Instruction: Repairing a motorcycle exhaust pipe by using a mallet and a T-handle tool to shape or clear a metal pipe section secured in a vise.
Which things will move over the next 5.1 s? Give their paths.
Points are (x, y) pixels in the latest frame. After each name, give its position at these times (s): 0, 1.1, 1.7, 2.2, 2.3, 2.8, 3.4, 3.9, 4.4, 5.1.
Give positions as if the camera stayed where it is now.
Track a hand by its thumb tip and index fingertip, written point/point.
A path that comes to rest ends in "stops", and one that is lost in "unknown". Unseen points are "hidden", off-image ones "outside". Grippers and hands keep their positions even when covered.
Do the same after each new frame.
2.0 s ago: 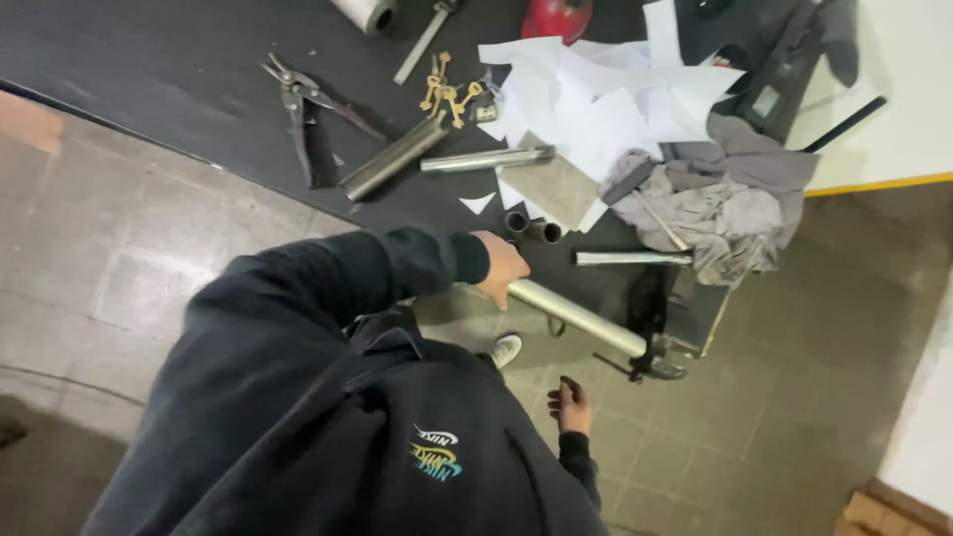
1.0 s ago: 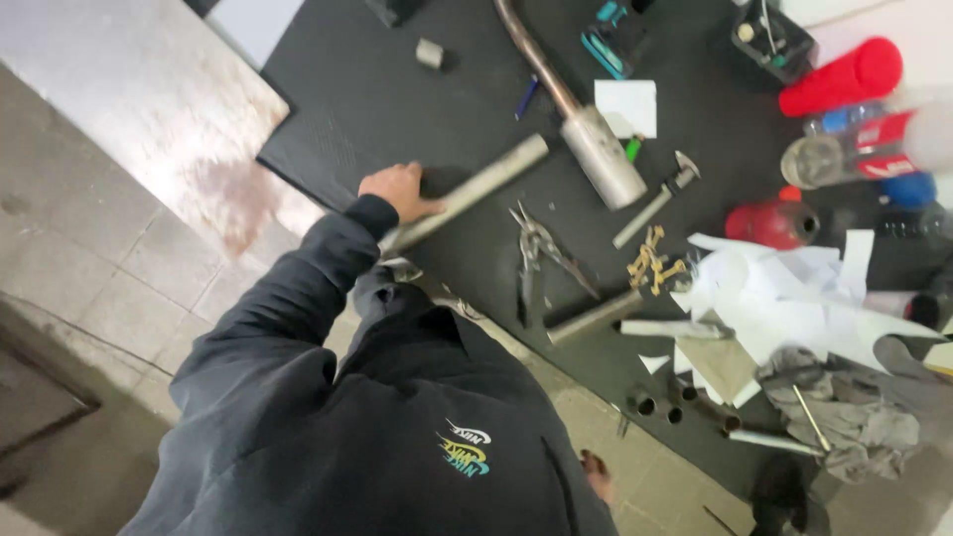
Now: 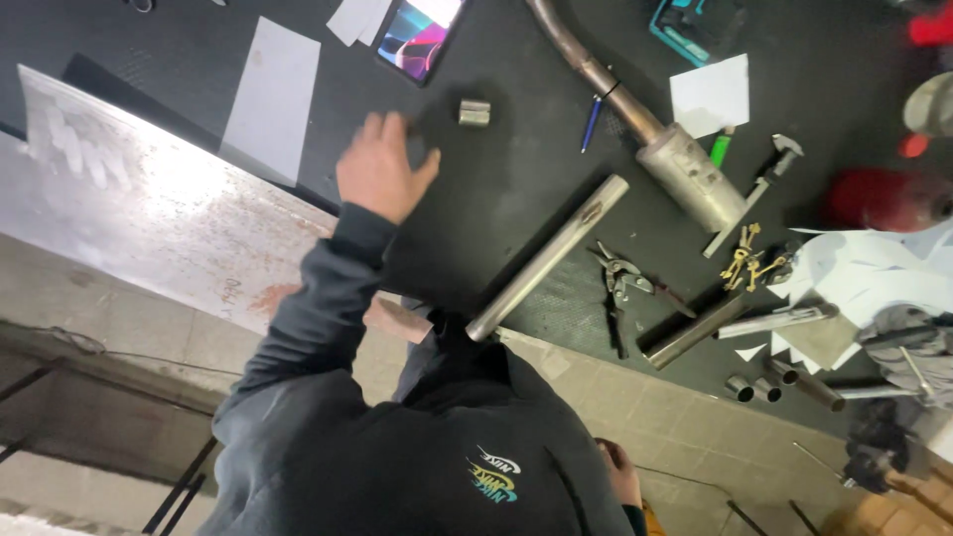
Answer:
shiny steel pipe: (876, 392) (876, 392) (876, 392) (876, 392) (876, 392) (911, 414) (919, 504) (907, 495) (900, 493) (899, 492)
thin steel vise handle: (817, 462) (817, 462) (817, 462) (817, 462) (817, 462) (817, 462) (817, 462) (817, 462) (877, 499) (849, 490)
left hand: (436, 151)/(407, 126) (645, 339)/(641, 323) (765, 425)/(764, 400) (862, 484)/(875, 451) (864, 457)/(889, 426) (861, 413)/(868, 402) (888, 500)/(885, 474) (877, 490)/(870, 468) stops
right hand: (604, 446)/(600, 440) (599, 455)/(593, 448) (610, 494)/(602, 488) (726, 509)/(715, 502) (741, 506)/(730, 499) (790, 495)/(779, 490) (784, 496)/(774, 490) (792, 482)/(806, 466) (834, 504)/(860, 486) (824, 512)/(839, 479)

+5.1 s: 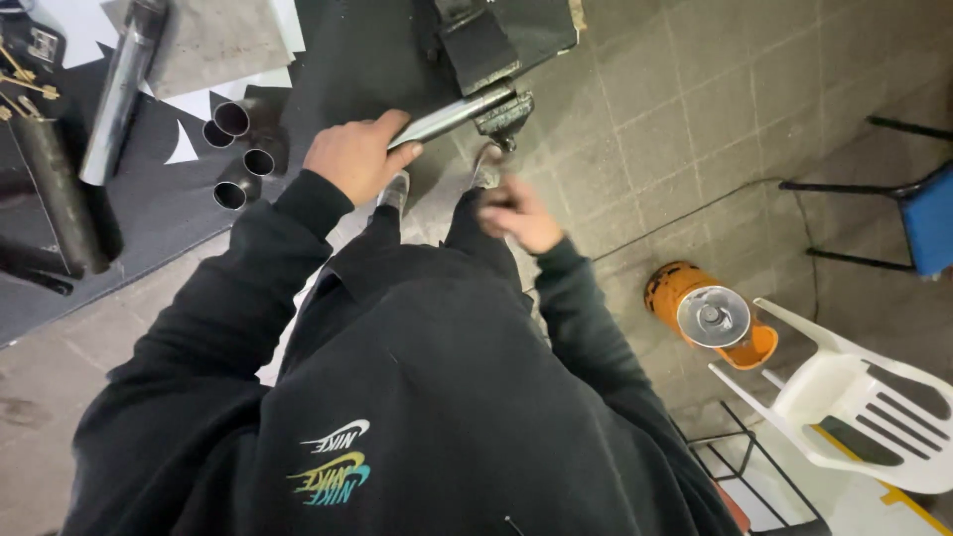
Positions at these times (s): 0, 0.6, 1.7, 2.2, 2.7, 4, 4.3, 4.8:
shiny steel pipe: (447, 119) (449, 114) (442, 107) (445, 118) (440, 110) (485, 91) stops
curved sheet-metal sleeve: (63, 194) (63, 194) (63, 194) (63, 194) (63, 194) (158, 212) (298, 195) (416, 131)
thin steel vise handle: (496, 153) (491, 147) (490, 117) (522, 130) stops
left hand: (417, 143)/(400, 120) (419, 147)/(401, 123) (410, 156)/(399, 119) (409, 164)/(393, 135) (411, 148)/(395, 122) (147, 268)/(91, 213) (277, 231)/(264, 182) (404, 176)/(397, 115)
right hand: (497, 207)/(501, 146) (478, 213)/(468, 157) (521, 102)/(528, 74) (578, 79)/(583, 63) (589, 45)/(594, 36) (588, 194)/(584, 194) (587, 205)/(583, 205) (617, 156)/(612, 157)

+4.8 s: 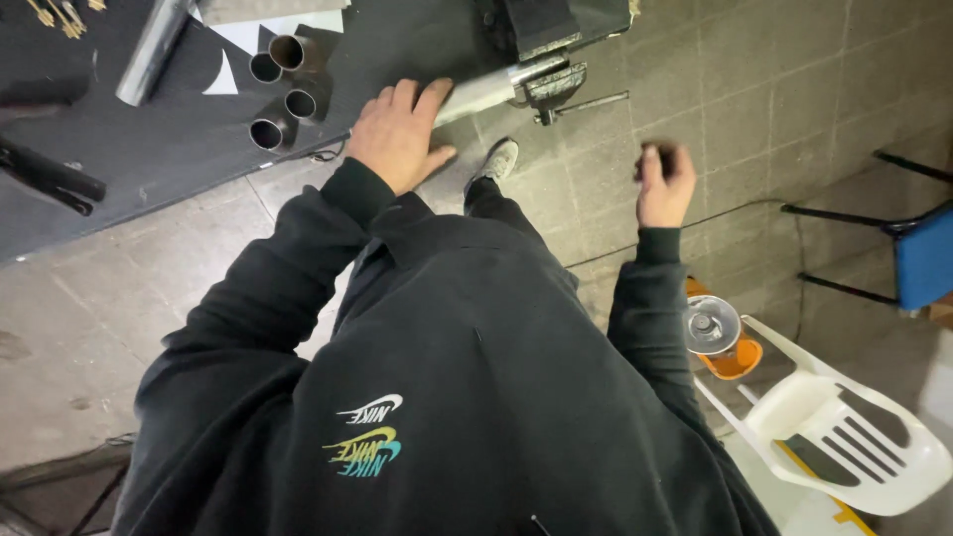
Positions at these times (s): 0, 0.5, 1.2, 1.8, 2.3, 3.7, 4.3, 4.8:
curved sheet-metal sleeve: (459, 101) (443, 101) (446, 110) (441, 106) (434, 112) (428, 107) (414, 109) (425, 111)
left hand: (441, 145)/(444, 82) (448, 125)/(421, 91) (436, 121)/(423, 95) (429, 108)/(418, 90) (421, 122)/(410, 101) (425, 127)/(403, 104) (423, 127)/(399, 97) (433, 129)/(398, 102)
right hand: (646, 152)/(641, 152) (461, 121)/(444, 75) (446, 107)/(448, 88) (443, 107)/(448, 85) (441, 102)/(432, 86) (435, 129)/(430, 87) (415, 107)/(421, 85) (401, 60)/(435, 70)

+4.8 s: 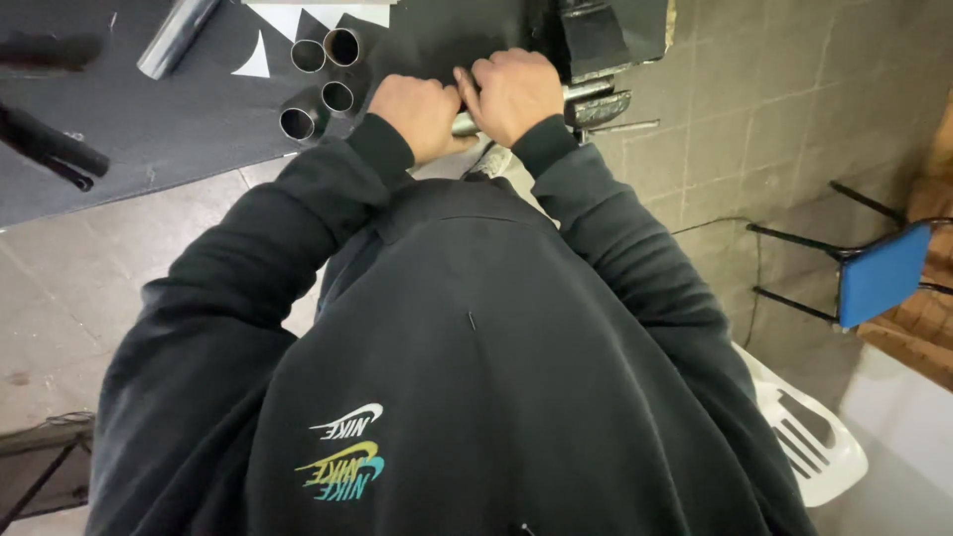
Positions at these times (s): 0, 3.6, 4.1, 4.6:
curved sheet-metal sleeve: (466, 122) hidden hidden (510, 79)
black-headed mallet: hidden outside (649, 4) (633, 35)
right hand: (457, 73)/(486, 85) (698, 1)/(678, 1) (685, 21)/(662, 16) (664, 45)/(643, 42)

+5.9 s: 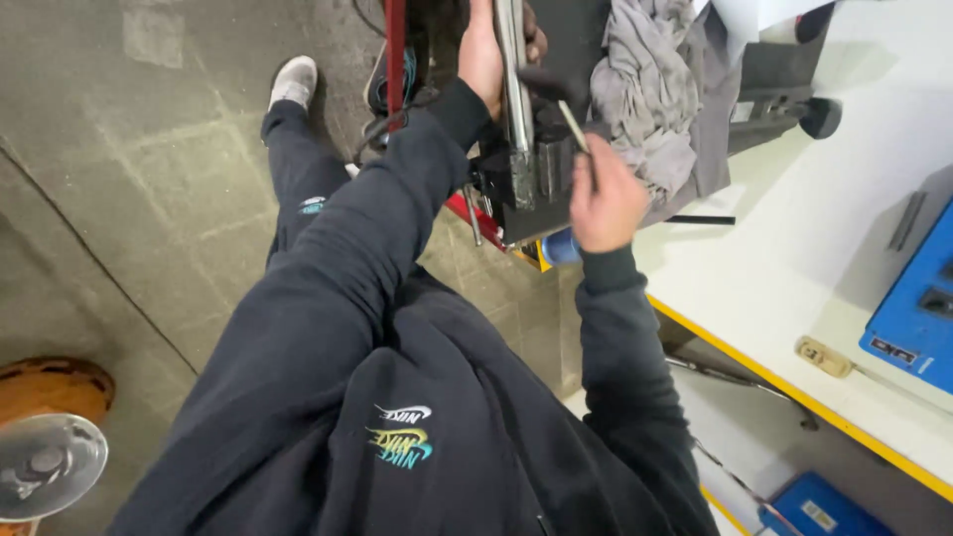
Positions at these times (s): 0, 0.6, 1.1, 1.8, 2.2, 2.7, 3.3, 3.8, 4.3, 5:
curved sheet-metal sleeve: (512, 63) (519, 44) (519, 47) (522, 38) (518, 50) (506, 39) (529, 33) (519, 38) (510, 37) (521, 55)
black-headed mallet: (566, 112) (660, 98) (648, 86) (682, 43) (567, 19) outside outside outside (557, 1) (580, 60)
right hand: (608, 163)/(616, 141) (605, 137)/(614, 112) (607, 131)/(615, 105) (617, 90)/(628, 64) (616, 85)/(623, 55) (612, 58)/(621, 25) (616, 53)/(625, 14) (612, 42)/(622, 5) (611, 68)/(615, 30) (607, 125)/(613, 95)

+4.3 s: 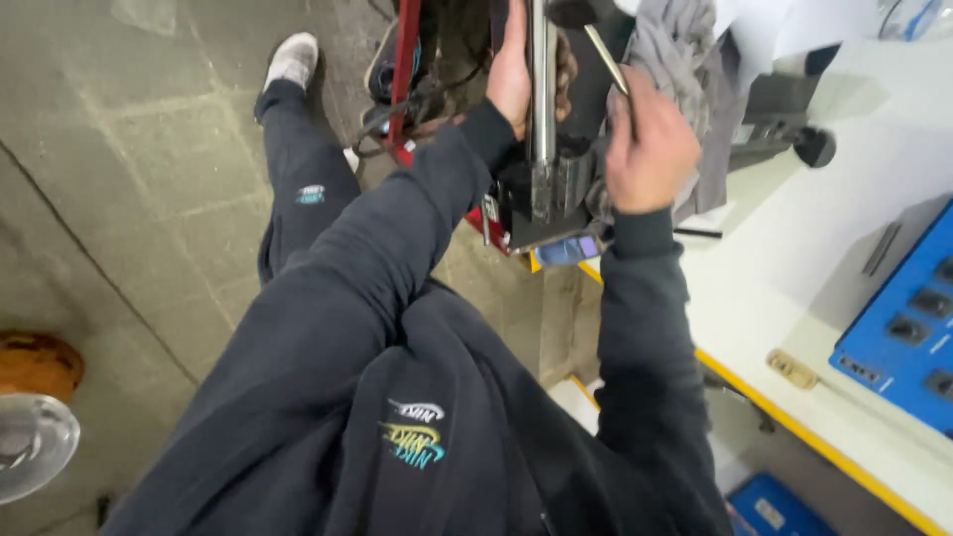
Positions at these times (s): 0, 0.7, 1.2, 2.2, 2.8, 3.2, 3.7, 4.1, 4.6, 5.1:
curved sheet-metal sleeve: (542, 63) (548, 79) (557, 80) (550, 90) (543, 96) (541, 85) (572, 87) (501, 44) outside (556, 12)
black-headed mallet: (596, 39) (609, 95) (657, 150) (600, 173) (627, 184) (625, 208) (611, 257) (479, 250) (477, 165) (523, 139)
left hand: (519, 1)/(562, 60) (528, 19)/(571, 69) (527, 15)/(567, 61) (557, 31)/(569, 67) (544, 36)/(560, 67) (554, 41)/(553, 45) (564, 88)/(609, 57) (524, 108)/(514, 92) (534, 77)/(531, 68) (581, 102)/(528, 81)
right hand: (639, 108)/(648, 74) (627, 159)/(637, 132) (627, 183)/(635, 160) (624, 228)/(632, 210) (617, 238)/(623, 223) (625, 258)/(626, 242) (589, 290)/(587, 279) (444, 254)/(447, 250) (432, 143)/(442, 149) (485, 94)/(483, 115)

